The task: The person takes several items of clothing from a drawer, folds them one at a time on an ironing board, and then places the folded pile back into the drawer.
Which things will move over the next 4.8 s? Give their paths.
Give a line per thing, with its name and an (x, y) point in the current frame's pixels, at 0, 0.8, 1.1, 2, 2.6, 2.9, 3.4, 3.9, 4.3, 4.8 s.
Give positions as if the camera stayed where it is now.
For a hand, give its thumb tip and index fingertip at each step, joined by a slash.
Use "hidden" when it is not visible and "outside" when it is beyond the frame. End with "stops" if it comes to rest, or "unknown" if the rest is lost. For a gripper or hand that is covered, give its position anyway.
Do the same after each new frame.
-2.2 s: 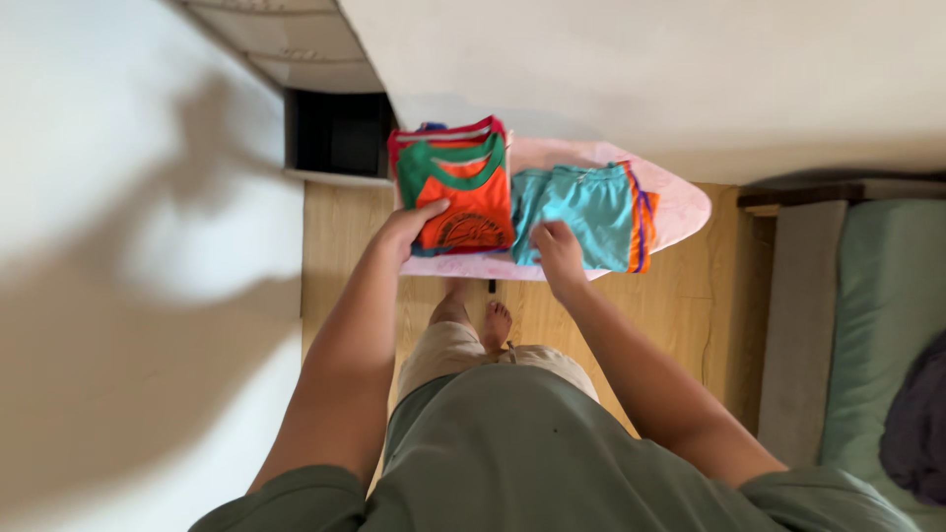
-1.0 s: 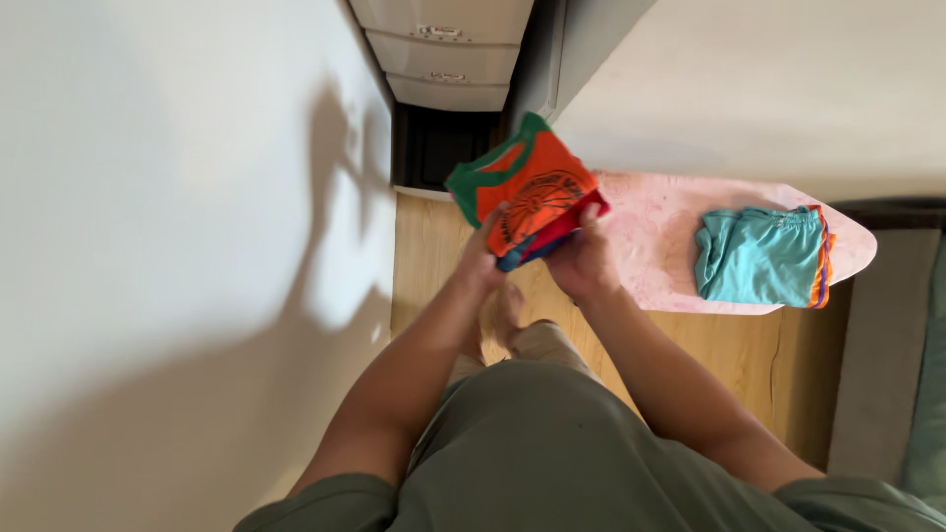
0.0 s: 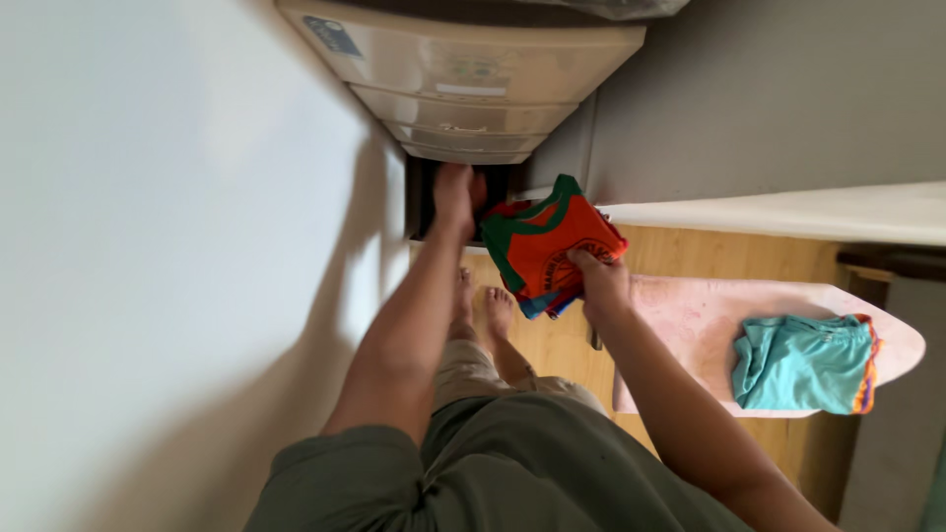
stack of folded shirts with orange and green top: (553, 247) (561, 267) (557, 269) (570, 286) (510, 250) (512, 259) (560, 273) (583, 296) (544, 286) (453, 201)
beige plastic drawer with labeled handle: (464, 115) (464, 115) (464, 105) (469, 113) (473, 107) (469, 103) (457, 138) (458, 161) (465, 98) (445, 71)
left hand: (467, 170)/(460, 157) (451, 133)/(455, 129) (458, 130)/(454, 114) (449, 110)/(454, 109) (458, 135)/(457, 134) (461, 121)/(459, 114) (450, 194)/(457, 190) (441, 224)/(445, 221) (463, 104)/(459, 111) (419, 235)/(425, 232)
right hand: (574, 253)/(582, 240) (578, 269)/(582, 257) (574, 273)/(578, 262) (587, 290)/(592, 277) (516, 251)/(530, 241) (520, 259)/(531, 248) (570, 274)/(590, 251) (595, 302)/(629, 263) (554, 290)/(578, 260) (461, 202)/(470, 188)

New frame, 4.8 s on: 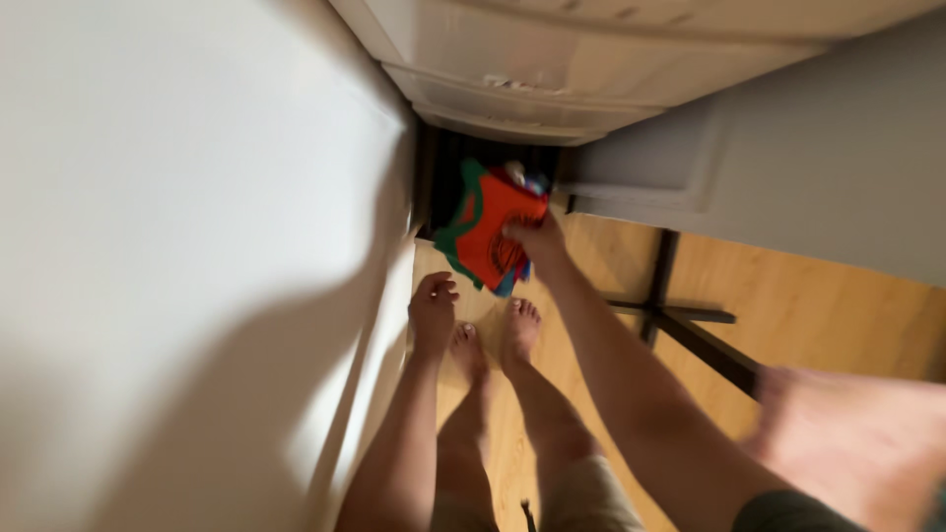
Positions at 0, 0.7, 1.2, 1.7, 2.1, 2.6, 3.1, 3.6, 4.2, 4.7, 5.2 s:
stack of folded shirts with orange and green top: (491, 225) (480, 189) (523, 233) stops
pile of folded teal and orange shorts: outside outside outside outside outside outside outside (431, 311) (447, 148) (448, 145) (451, 139)
beige plastic drawer with black interior: (461, 166) (461, 166) (461, 166) (461, 166) (461, 166) (461, 166) (461, 166) (461, 166) (461, 166) (461, 166) (398, 159)
left hand: (442, 286)/(451, 279) (452, 268)/(453, 255) (524, 293)/(526, 268) (832, 487)/(831, 448) (899, 493)/(879, 442) outside (759, 514)/(748, 444) (464, 362)/(437, 291) (440, 237)/(439, 213) (437, 247)/(437, 232) (423, 223)/(417, 224)
right hand: (507, 230)/(518, 205) (476, 225)/(502, 200) (536, 281)/(533, 267) (835, 477)/(820, 454) outside outside outside (463, 317)/(452, 302) (464, 135)/(470, 133) (480, 153)/(502, 147) (474, 242)/(472, 239)

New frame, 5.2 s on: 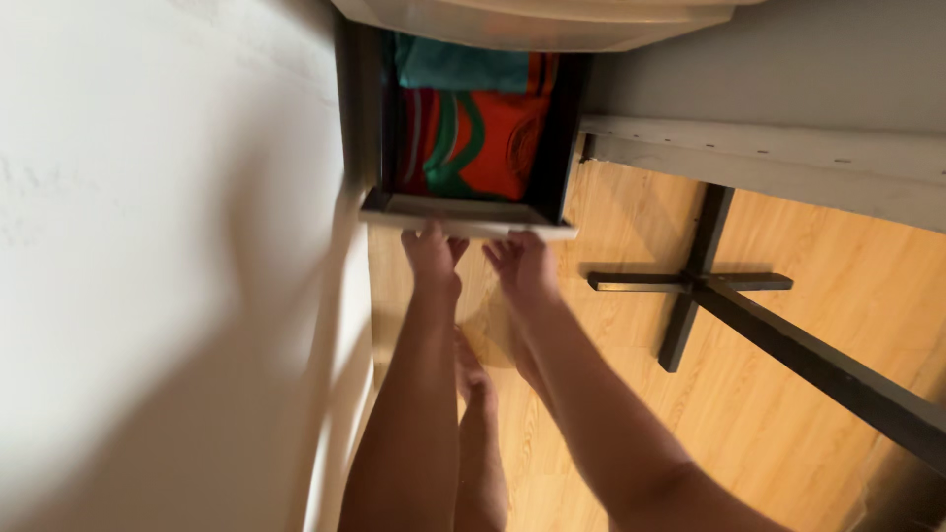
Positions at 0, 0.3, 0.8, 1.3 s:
beige plastic drawer with black interior: (473, 140) (471, 93) (456, 82) (442, 67)
left hand: (435, 211)/(422, 209) (435, 136)/(415, 113) (444, 216)/(434, 192) (430, 185)/(421, 152)
right hand: (513, 232)/(510, 227) (518, 135)/(526, 119) (498, 121)/(501, 108) (473, 77)/(472, 52)

